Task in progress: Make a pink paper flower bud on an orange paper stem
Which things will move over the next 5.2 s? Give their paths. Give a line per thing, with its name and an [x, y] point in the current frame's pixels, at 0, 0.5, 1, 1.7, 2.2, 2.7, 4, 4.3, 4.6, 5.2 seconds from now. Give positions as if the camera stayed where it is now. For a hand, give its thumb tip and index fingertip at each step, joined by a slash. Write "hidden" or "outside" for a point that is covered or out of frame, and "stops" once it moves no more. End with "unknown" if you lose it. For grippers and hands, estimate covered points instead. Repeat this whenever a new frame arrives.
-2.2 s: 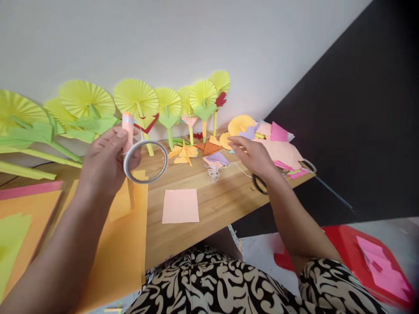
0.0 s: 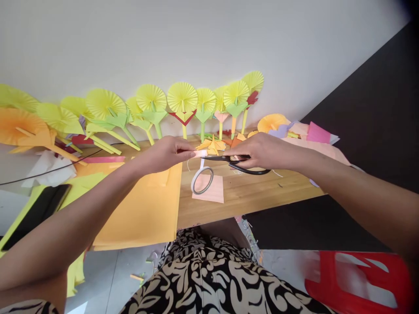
orange paper stem with pink wrapped tip: [196, 154] [174, 171] [173, 178] [163, 181] [164, 181] [166, 180] [167, 181] [167, 181] [168, 179] [197, 196]
white tape roll: [202, 181] [202, 167] stops
left hand: [196, 156]/[187, 163] [188, 147]/[191, 152] [187, 158]/[192, 162] [182, 157]/[187, 161] [179, 162]/[180, 171] [176, 160]/[181, 160] [176, 160]/[180, 163] [177, 160]/[178, 169] [175, 160]/[174, 169] [182, 167]/[180, 174]
right hand: [234, 158]/[229, 159] [237, 156]/[232, 154] [195, 152]/[185, 141] [185, 152]/[181, 152] [186, 156]/[186, 156] [180, 156]/[185, 162] [176, 163]/[182, 161] [178, 163]/[179, 161] [178, 161]/[181, 158] [176, 165]/[177, 164]

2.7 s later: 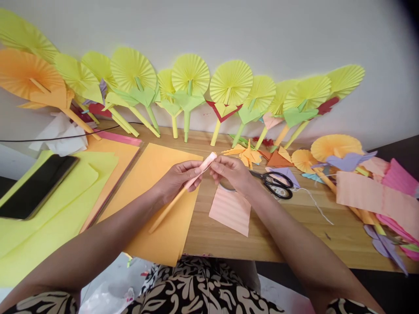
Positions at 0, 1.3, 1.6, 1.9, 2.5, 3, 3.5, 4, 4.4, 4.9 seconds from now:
orange paper stem with pink wrapped tip: [183, 190] [184, 192] [185, 191] [186, 189] [219, 226] [214, 210] [232, 208] [228, 220] [225, 218] [217, 198]
left hand: [203, 168]/[207, 168] [204, 169]/[206, 172] [204, 169]/[201, 178] [202, 167]/[196, 177] [207, 177]/[202, 184] [205, 179]/[201, 183] [219, 182]/[213, 191] [225, 188]/[224, 195] [230, 200]/[234, 200] [223, 176]/[215, 184]
right hand: [210, 164]/[212, 172] [202, 172]/[207, 168] [203, 172]/[205, 167] [206, 170]/[207, 165] [201, 175]/[201, 170] [210, 167]/[201, 169] [223, 198]/[215, 194] [230, 203]/[219, 203] [221, 208]/[214, 192] [252, 168]/[242, 168]

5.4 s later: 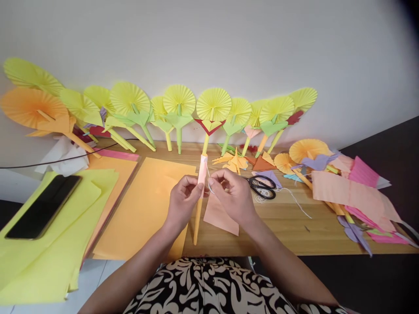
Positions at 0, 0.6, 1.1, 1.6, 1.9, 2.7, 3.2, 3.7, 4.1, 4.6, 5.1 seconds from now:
orange paper stem with pink wrapped tip: [200, 199] [202, 199] [201, 199] [204, 201] [205, 203] [206, 212] [200, 213] [194, 206] [198, 205] [196, 209] [206, 212]
white tape roll: [215, 183] [215, 183] [215, 183] [215, 183] [215, 183] [215, 183] [215, 183] [215, 183] [220, 184] [244, 173] [224, 173]
pink paper square: [221, 215] [221, 215] [221, 215] [221, 215] [221, 215] [221, 215] [221, 215] [221, 215] [221, 215] [255, 203] [226, 205]
left hand: [205, 183]/[200, 189] [207, 185]/[204, 192] [205, 184]/[203, 193] [208, 186]/[205, 195] [207, 187]/[205, 197] [208, 189]/[205, 203] [203, 190]/[197, 202] [194, 185]/[190, 197] [198, 185]/[194, 195] [196, 187]/[194, 197] [207, 187]/[205, 201]
right hand: [209, 180]/[212, 186] [205, 181]/[220, 194] [204, 190]/[217, 199] [207, 168]/[214, 177] [204, 173]/[216, 183] [204, 183]/[212, 189] [246, 162]/[238, 166] [238, 178]/[234, 179] [228, 182]/[231, 185] [248, 166]/[244, 162] [229, 171]/[231, 168]

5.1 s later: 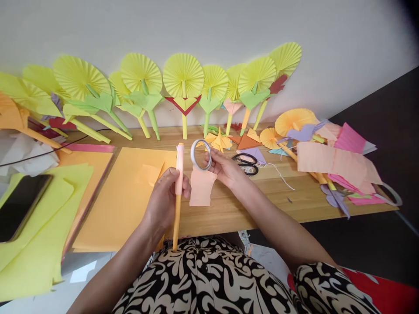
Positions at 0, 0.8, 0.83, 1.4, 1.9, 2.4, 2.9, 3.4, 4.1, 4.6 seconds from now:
orange paper stem with pink wrapped tip: [178, 195] [194, 196] [195, 195] [193, 197] [190, 198] [176, 191] [170, 150] [176, 156] [176, 156] [169, 161]
white tape roll: [202, 154] [222, 137] [227, 132] [269, 105] [242, 131] [205, 159] [192, 142] [183, 154] [184, 125] [180, 130]
black scissors: [243, 163] [243, 163] [243, 163] [244, 131] [232, 145] stops
left hand: [179, 170]/[176, 184] [199, 174]/[201, 185] [199, 174]/[201, 185] [198, 174]/[201, 185] [195, 173]/[199, 184] [176, 165]/[179, 178] [173, 148]/[170, 159] [178, 156]/[177, 163] [175, 160]/[177, 162] [170, 157]/[173, 159]
right hand: [208, 152]/[210, 148] [229, 134]/[232, 132] [233, 132]/[236, 131] [265, 96]/[259, 102] [242, 119]/[238, 91] [212, 159]/[202, 145] [203, 138]/[202, 143] [189, 156]/[198, 165] [185, 145]/[195, 129] [183, 141]/[192, 125]

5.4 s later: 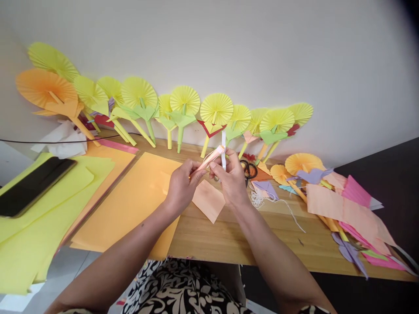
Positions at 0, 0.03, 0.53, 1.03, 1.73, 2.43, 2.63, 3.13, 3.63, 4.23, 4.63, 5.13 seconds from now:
orange paper stem with pink wrapped tip: [200, 169] [200, 169] [200, 170] [201, 169] [203, 166] [205, 163] [206, 162] [203, 165] [202, 173] stops
white tape roll: [224, 150] [223, 150] [221, 151] [220, 151] [219, 152] [215, 156] [214, 157] [229, 154] [232, 151] [231, 150] [232, 149] [224, 152]
left hand: [203, 169]/[202, 171] [203, 169]/[202, 171] [204, 169]/[202, 172] [203, 170]/[202, 173] [204, 169]/[200, 175] [202, 162]/[203, 163] [208, 164]/[208, 163] [211, 162]/[207, 170] [207, 172]/[206, 179] [203, 177]/[198, 180] [202, 180]/[198, 180] [204, 176]/[198, 178]
right hand: [210, 163]/[218, 152] [210, 163]/[217, 152] [208, 166]/[216, 153] [209, 167]/[216, 156] [207, 166]/[213, 153] [204, 167]/[210, 158] [203, 168]/[209, 159] [222, 158]/[225, 150] [220, 159]/[225, 151] [218, 159]/[225, 151] [221, 158]/[227, 150] [213, 163]/[218, 153]

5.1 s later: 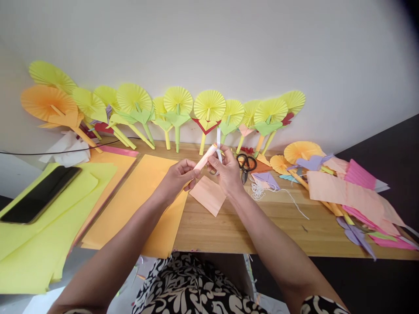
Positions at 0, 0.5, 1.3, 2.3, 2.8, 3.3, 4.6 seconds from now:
orange paper stem with pink wrapped tip: [197, 168] [195, 168] [193, 165] [188, 172] [183, 170] [184, 167] [193, 168]
white tape roll: [219, 146] [210, 150] [208, 152] [203, 161] [215, 153] [200, 161] [204, 169]
left hand: [201, 170]/[196, 173] [200, 167]/[197, 169] [198, 163]/[197, 171] [196, 165]/[194, 175] [189, 162]/[190, 170] [190, 164]/[189, 169] [196, 168]/[195, 176]
right hand: [208, 157]/[213, 147] [201, 162]/[206, 152] [198, 165]/[201, 154] [193, 172]/[196, 158] [214, 151]/[211, 152] [199, 166]/[203, 171] [194, 168]/[204, 177]

